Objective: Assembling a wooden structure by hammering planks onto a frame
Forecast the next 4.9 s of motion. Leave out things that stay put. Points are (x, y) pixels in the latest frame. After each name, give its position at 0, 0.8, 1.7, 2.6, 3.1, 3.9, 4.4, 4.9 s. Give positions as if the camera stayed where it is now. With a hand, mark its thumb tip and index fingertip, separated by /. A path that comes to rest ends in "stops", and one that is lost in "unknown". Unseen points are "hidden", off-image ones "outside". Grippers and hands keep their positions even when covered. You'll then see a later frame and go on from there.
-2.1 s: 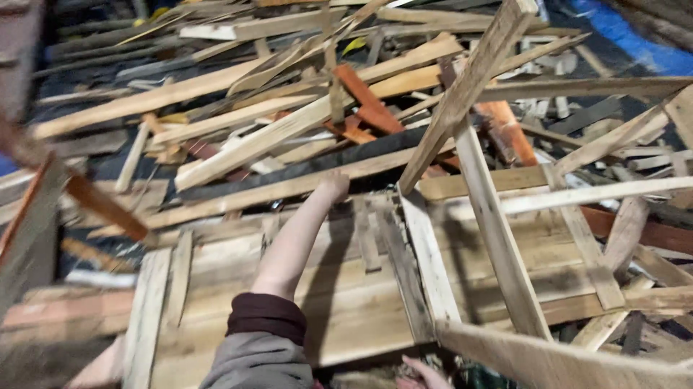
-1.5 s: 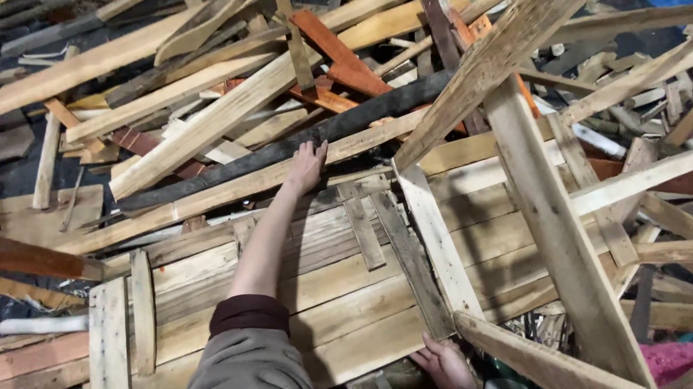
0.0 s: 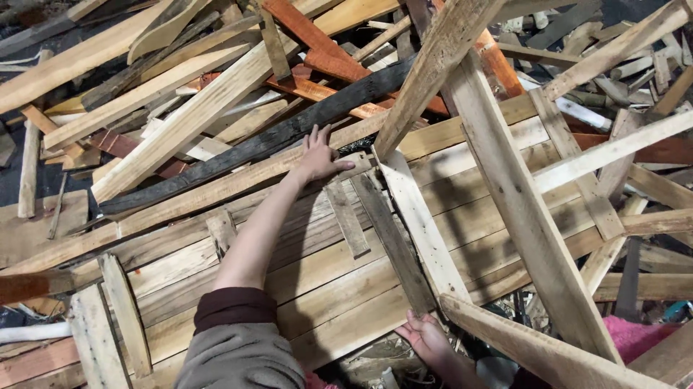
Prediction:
slatted wooden table with orange legs: (271, 283) (270, 278) (277, 278) (266, 286) (280, 294) (267, 288) (261, 284) (256, 285)
long narrow pale plank: (206, 194) (179, 215) stops
left hand: (353, 165)/(337, 163) (352, 167)/(331, 164) (354, 167)/(334, 162) (347, 198)/(325, 211) (354, 207)/(334, 203) (117, 310)/(109, 327) (101, 316)/(98, 332) (106, 297)/(74, 309)
right hand: (412, 318)/(416, 318) (411, 317)/(409, 317) (413, 316)/(404, 324) (402, 329)/(399, 332) (405, 335)/(394, 338) (405, 317)/(393, 326) (404, 321)/(393, 330) (397, 333)/(386, 344)

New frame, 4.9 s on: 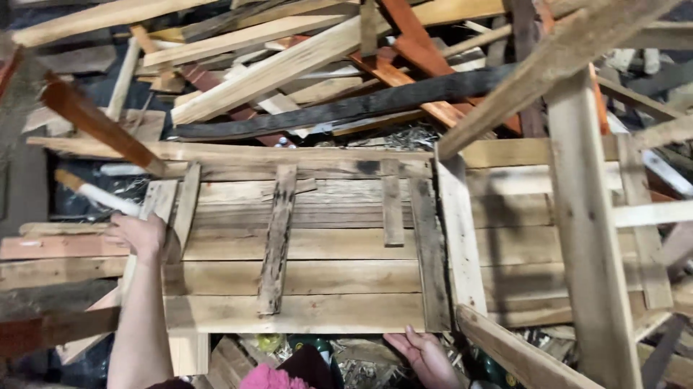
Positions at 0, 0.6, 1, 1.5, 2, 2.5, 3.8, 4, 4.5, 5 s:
slatted wooden table with orange legs: (287, 243) (269, 247) (269, 247) (269, 247) (269, 247) (269, 247) (284, 242) (282, 244) (286, 240) (281, 247)
pale wooden table with braced legs: (552, 232) (529, 215) (552, 221) (537, 233) (554, 224) (544, 238) (528, 226) stops
left hand: (149, 214)/(120, 216) (384, 143)/(386, 112) (487, 127)/(469, 91) (477, 114)/(470, 88) (457, 121)/(451, 98) (467, 130)/(459, 111) (340, 156)/(319, 145) (337, 162)/(326, 147) (347, 157)/(327, 148) (336, 155)/(307, 163)
right hand: (411, 328)/(396, 336) (472, 322)/(475, 304) (502, 330)/(504, 316) (474, 322)/(481, 310) (471, 312)/(474, 300) (461, 330)/(462, 310) (416, 326)/(427, 325) (415, 321)/(425, 320) (411, 322)/(421, 316) (411, 312)/(414, 294)

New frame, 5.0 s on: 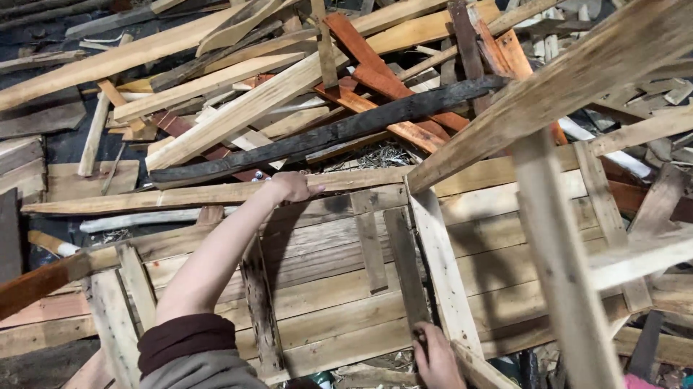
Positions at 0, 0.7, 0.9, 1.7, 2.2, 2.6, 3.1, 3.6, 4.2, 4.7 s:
slatted wooden table with orange legs: (276, 292) (283, 316) (289, 315) (308, 300) (303, 306) (301, 305) (283, 311) (294, 309) (295, 308) (289, 312)
long curved black and brown board: (325, 135) (325, 135) (325, 135) (319, 127) (314, 153) (309, 161) (270, 180) (274, 179) (275, 171) (276, 171)
left hand: (326, 188)/(297, 197) (330, 220)/(320, 225) (322, 197)/(314, 199) (316, 145)/(311, 132) (323, 168)/(315, 157) (324, 169)/(319, 155) (268, 181)/(266, 164) (312, 184)/(316, 149) (315, 156)/(303, 150) (316, 100)/(341, 138)
right hand: (415, 344)/(416, 325) (340, 219)/(355, 214) (337, 230)/(355, 233) (328, 262)/(359, 255) (328, 263)/(359, 251) (331, 263)/(363, 257) (312, 272)/(351, 264) (316, 268)/(356, 264) stops

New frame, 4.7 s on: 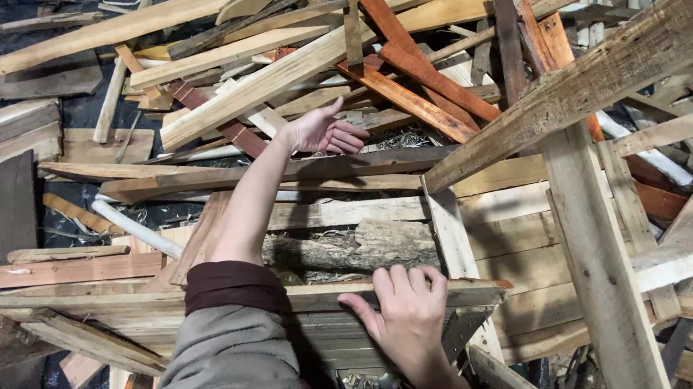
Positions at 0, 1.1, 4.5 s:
left hand: (339, 96)/(363, 138) (361, 166)/(364, 141) (331, 178)/(325, 155)
right hand: (338, 291)/(380, 284) (333, 273)/(367, 260) (348, 341)/(346, 331)

